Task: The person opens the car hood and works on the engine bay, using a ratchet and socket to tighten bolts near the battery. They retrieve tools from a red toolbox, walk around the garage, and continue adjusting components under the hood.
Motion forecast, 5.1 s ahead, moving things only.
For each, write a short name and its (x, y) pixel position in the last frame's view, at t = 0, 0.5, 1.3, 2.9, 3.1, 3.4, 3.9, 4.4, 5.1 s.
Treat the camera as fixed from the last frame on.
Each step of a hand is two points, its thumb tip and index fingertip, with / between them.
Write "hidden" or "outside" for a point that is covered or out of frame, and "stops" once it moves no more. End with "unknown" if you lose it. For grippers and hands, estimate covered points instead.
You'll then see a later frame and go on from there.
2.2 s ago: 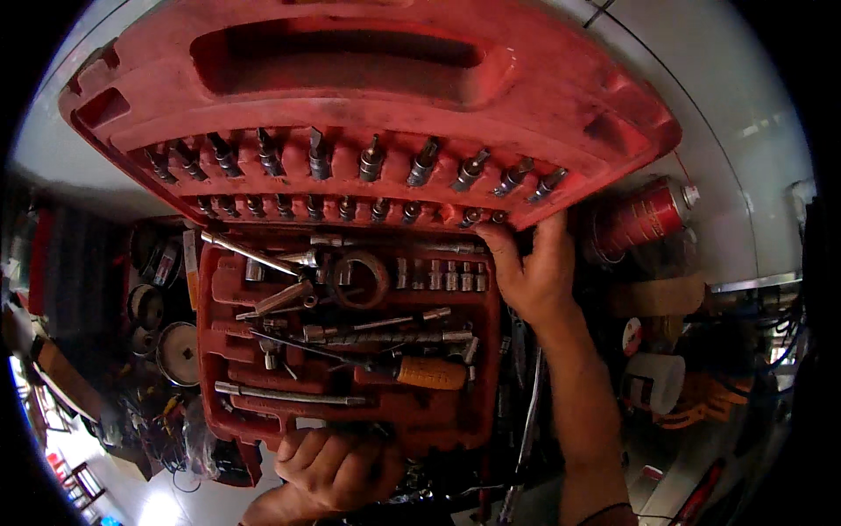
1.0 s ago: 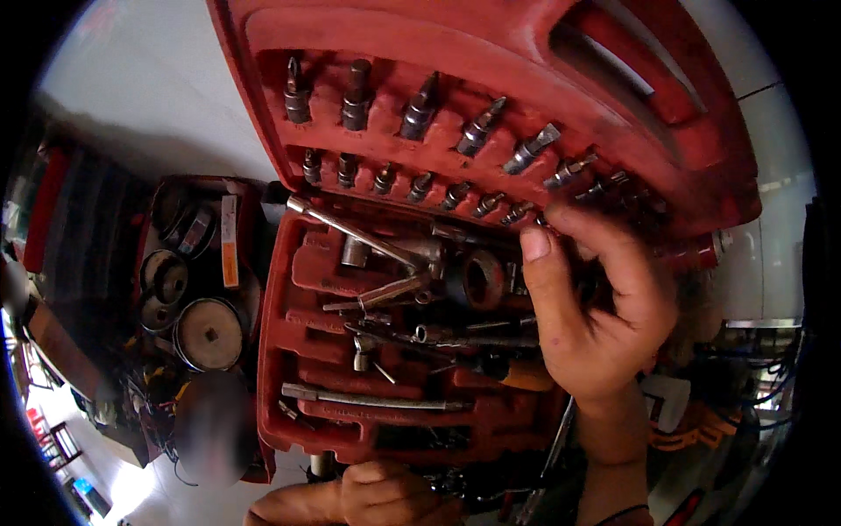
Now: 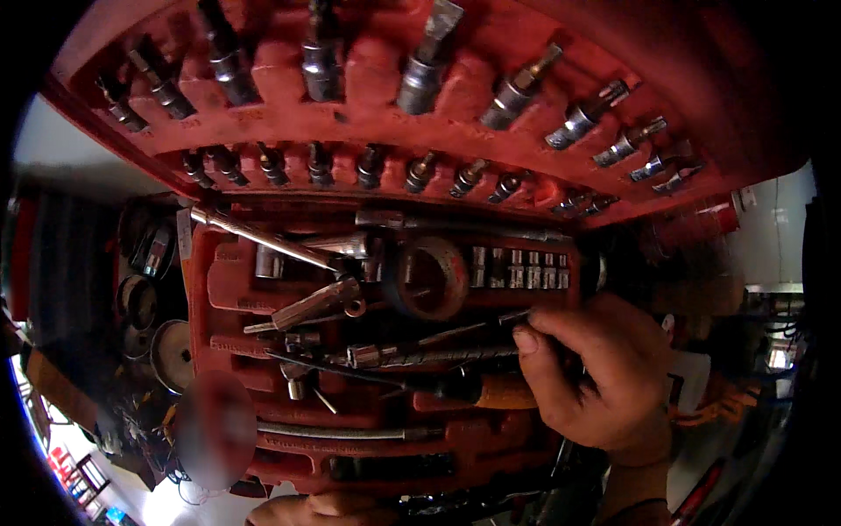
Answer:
orange-handled screwdriver: (484, 391) (484, 391) (484, 391) (484, 391) (484, 391) (636, 327) (631, 370) (624, 408) (427, 429)
chrome socket extension bar with spiral grooves: (440, 355) (440, 355) (440, 355) (440, 355) (440, 355) (440, 355) (440, 355) (468, 335) hidden
left hand: outside outside outside outside outside (321, 500)/(294, 509) (413, 380)/(440, 329) (371, 382)/(406, 328) outside/(198, 516)
right hand: (527, 338)/(539, 316) (522, 348)/(536, 327) (408, 378)/(413, 354) (564, 377)/(581, 350) (516, 427)/(537, 371) (627, 369)/(644, 308) (753, 387)/(739, 342) (568, 406)/(592, 372) (436, 373)/(406, 352)

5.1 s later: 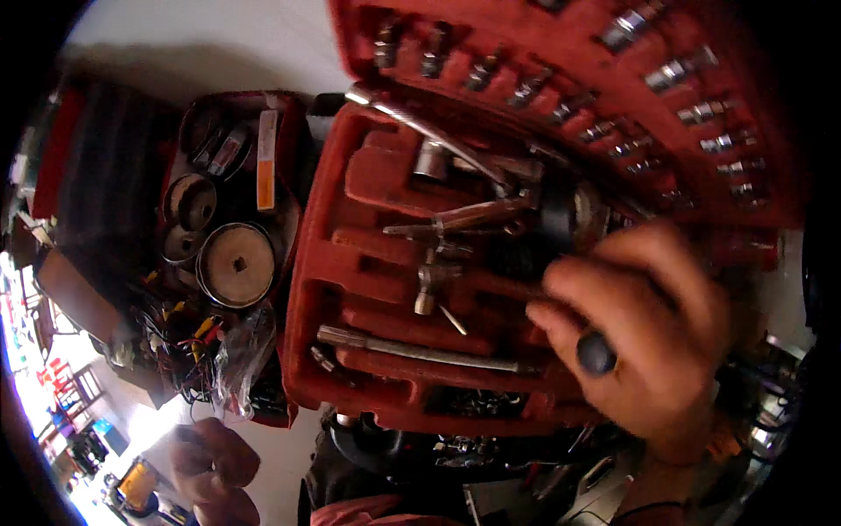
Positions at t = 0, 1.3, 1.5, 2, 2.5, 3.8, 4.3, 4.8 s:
orange-handled screwdriver: (595, 352) (654, 302) (673, 329) hidden hidden (699, 356) (681, 382) (665, 376)
chrome socket extension bar with spiral grooves: hidden (285, 423) (289, 425) (291, 425) (293, 424) (296, 477) (411, 504) (391, 427)
short chrome socket: hidden (592, 327) (594, 336) (636, 315) (661, 300) stops
left hand: (212, 475)/(216, 452) (295, 436)/(300, 434) (297, 434)/(303, 428) (267, 422)/(273, 402) (316, 390)/(296, 360) (425, 432)/(391, 419) (420, 457)/(426, 421) (374, 419)/(412, 384)
right hand: (562, 311)/(564, 281) (600, 332)/(609, 288) (605, 359)/(617, 320) (573, 378)/(578, 346) (604, 391)/(615, 366) (683, 333)/(687, 325) (678, 349)/(680, 337) (659, 347)/(660, 333)

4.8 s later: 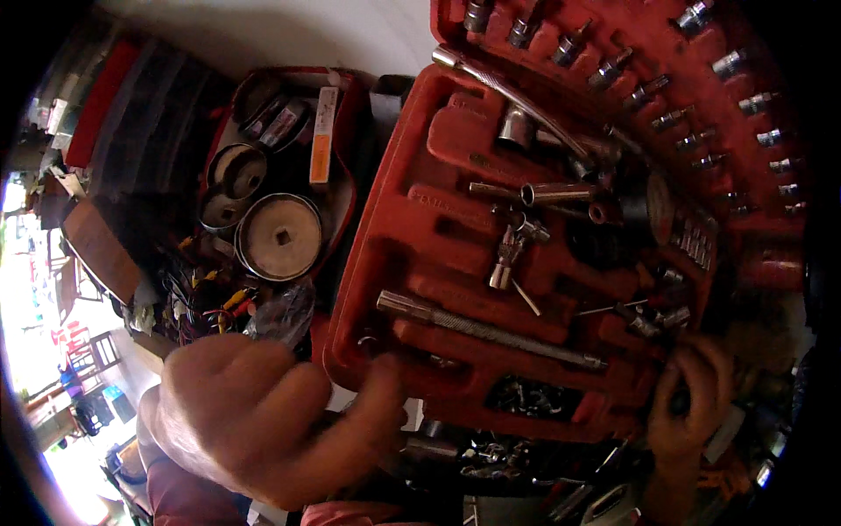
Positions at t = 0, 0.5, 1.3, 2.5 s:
chrome socket extension bar with spiral grooves: (367, 420) (362, 321) (401, 424) (421, 424)
left hand: (339, 400)/(377, 366) (356, 337)/(351, 302) (382, 390)/(366, 333) (388, 387)/(393, 336)
right hand: (677, 368)/(679, 352) (681, 363)/(683, 349) (671, 362)/(676, 346) (526, 268)/(520, 229)

